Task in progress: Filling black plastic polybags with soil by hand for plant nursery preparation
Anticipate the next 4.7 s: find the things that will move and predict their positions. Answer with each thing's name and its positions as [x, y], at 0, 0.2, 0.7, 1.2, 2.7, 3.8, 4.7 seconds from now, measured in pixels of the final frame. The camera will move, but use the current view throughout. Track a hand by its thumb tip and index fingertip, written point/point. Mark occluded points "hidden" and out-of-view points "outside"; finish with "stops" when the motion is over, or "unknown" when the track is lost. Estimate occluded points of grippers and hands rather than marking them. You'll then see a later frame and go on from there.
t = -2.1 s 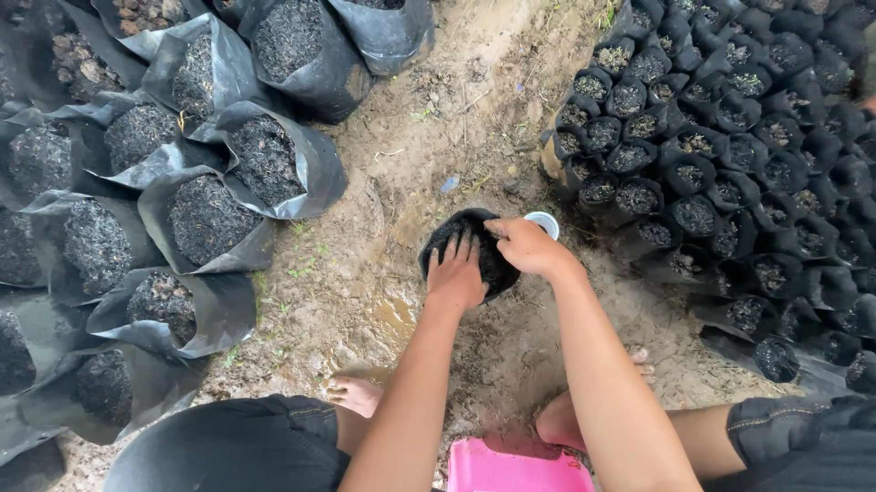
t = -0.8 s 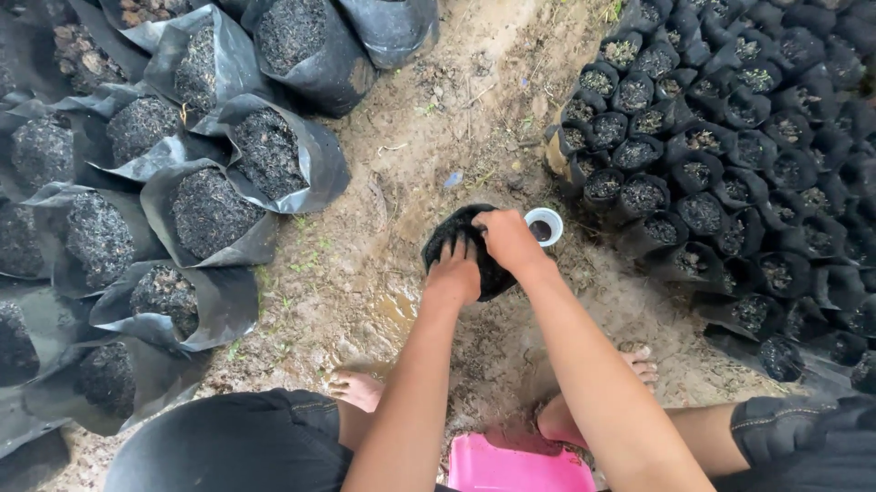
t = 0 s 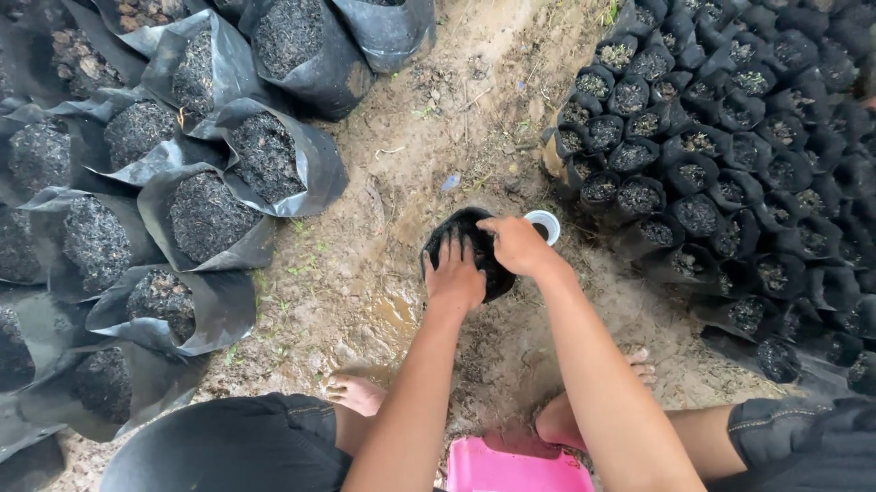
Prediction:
left hand: [481, 268]/[468, 242] [477, 270]/[461, 240] [474, 283]/[456, 249] [485, 274]/[470, 238] [466, 278]/[458, 241] [458, 267]/[453, 239] [488, 289]/[491, 254]
right hand: [496, 238]/[479, 224] [488, 250]/[473, 237] [487, 245]/[473, 230] [494, 240]/[487, 225] [483, 250]/[478, 238] [485, 249]/[477, 239] [498, 234]/[487, 220]

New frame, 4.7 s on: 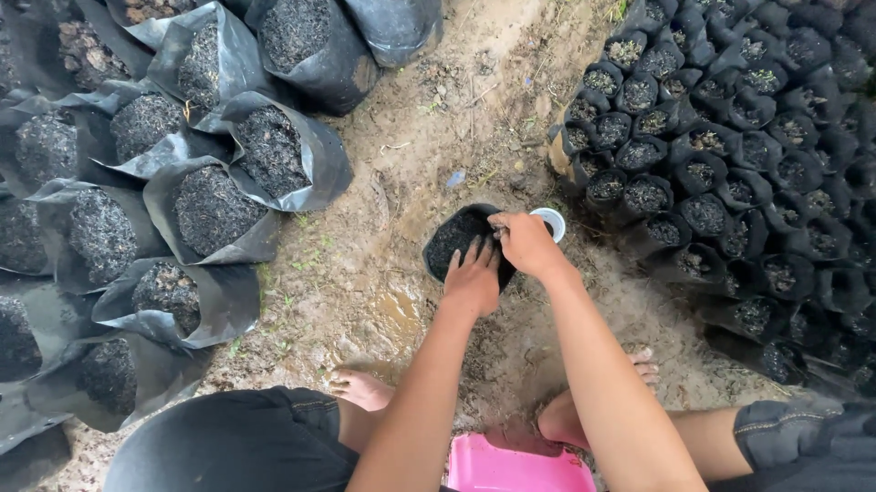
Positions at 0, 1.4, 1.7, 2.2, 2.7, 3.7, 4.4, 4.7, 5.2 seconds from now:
left hand: [493, 288]/[496, 253] [472, 288]/[463, 249] [478, 280]/[471, 236] [479, 282]/[470, 241] [483, 276]/[475, 240] [480, 286]/[484, 282] [470, 280]/[470, 276] [459, 285]/[460, 291] [450, 275]/[451, 277]
right hand: [504, 233]/[493, 219] [491, 249]/[474, 227] [491, 255]/[473, 230] [498, 256]/[484, 243] [490, 244]/[468, 227] [500, 246]/[495, 237] [499, 253]/[490, 256] [503, 267]/[502, 268] [492, 271]/[486, 271]

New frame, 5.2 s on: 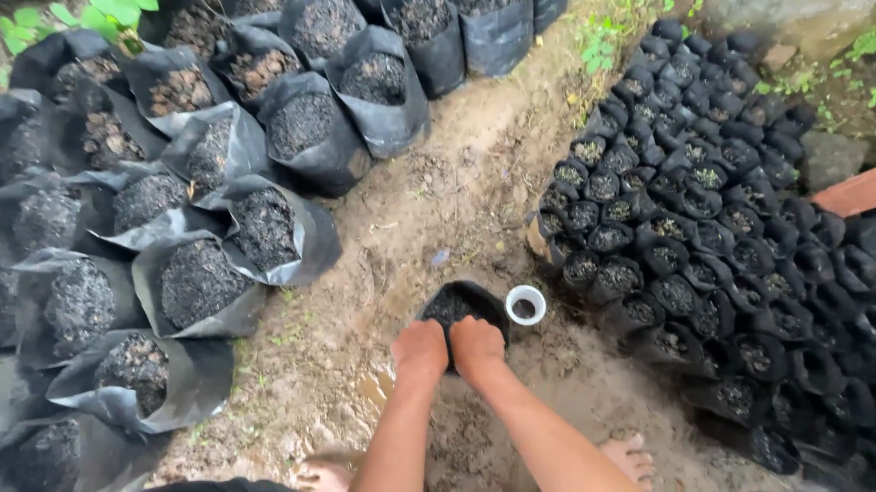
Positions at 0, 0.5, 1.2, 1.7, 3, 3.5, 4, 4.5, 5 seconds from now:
left hand: [429, 347]/[431, 349] [425, 339]/[426, 332] [447, 358]/[449, 318] [444, 344]/[445, 301] [458, 315]/[459, 300] [448, 314]/[447, 298] [437, 290]/[446, 311] [463, 305]/[450, 305] [444, 317]/[436, 315]
right hand: [471, 344]/[466, 344] [455, 322]/[454, 311] [473, 324]/[462, 314] [478, 321]/[474, 322] [490, 314]/[492, 307] [476, 321]/[478, 313] [468, 322]/[450, 302] [472, 322]/[469, 298] [460, 341]/[457, 332]

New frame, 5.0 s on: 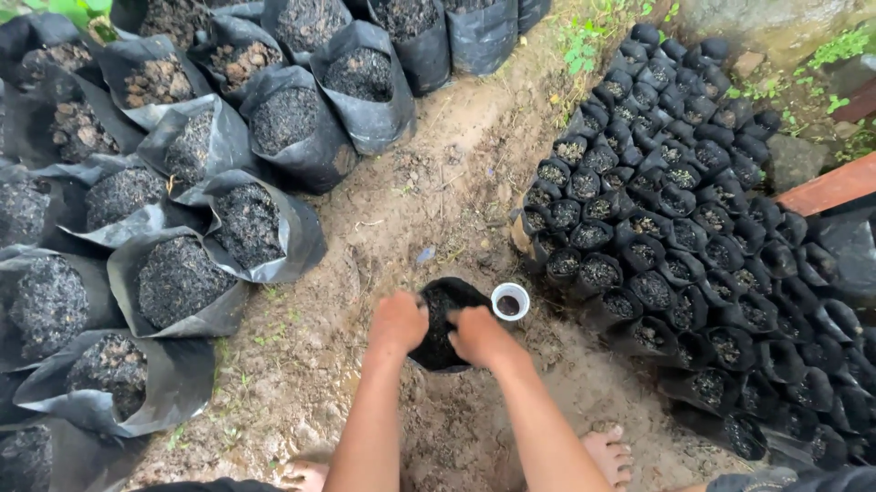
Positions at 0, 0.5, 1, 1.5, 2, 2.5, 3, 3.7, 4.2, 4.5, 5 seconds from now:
left hand: [433, 313]/[424, 311] [443, 359]/[440, 360] [448, 342]/[433, 347] [411, 304]/[398, 306] [430, 326]/[429, 315] [426, 338]/[434, 313] [435, 361]/[441, 332] [456, 385]/[456, 361] [427, 309]/[417, 307] [404, 311]/[380, 329] [402, 325]/[387, 349]
right hand: [449, 336]/[446, 328] [468, 315]/[462, 304] [462, 328]/[462, 327] [499, 300]/[505, 304] [469, 312]/[470, 316] [449, 326]/[452, 326] [466, 330]/[451, 314] [468, 313]/[459, 299] [485, 294]/[485, 286] [495, 305]/[507, 307] [484, 314]/[501, 322]

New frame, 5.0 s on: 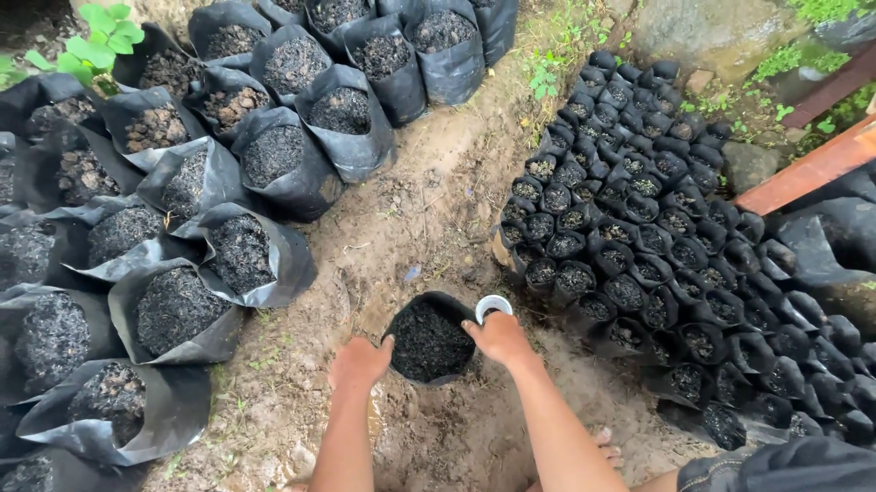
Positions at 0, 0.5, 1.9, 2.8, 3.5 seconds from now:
left hand: [389, 340]/[376, 365] [387, 345]/[376, 361] [397, 325]/[390, 296] [402, 330]/[397, 299] [400, 329]/[393, 326]
right hand: [464, 323]/[482, 330] [467, 327]/[480, 332] [478, 321]/[486, 308] [476, 324]/[486, 333] [467, 332]/[475, 336]

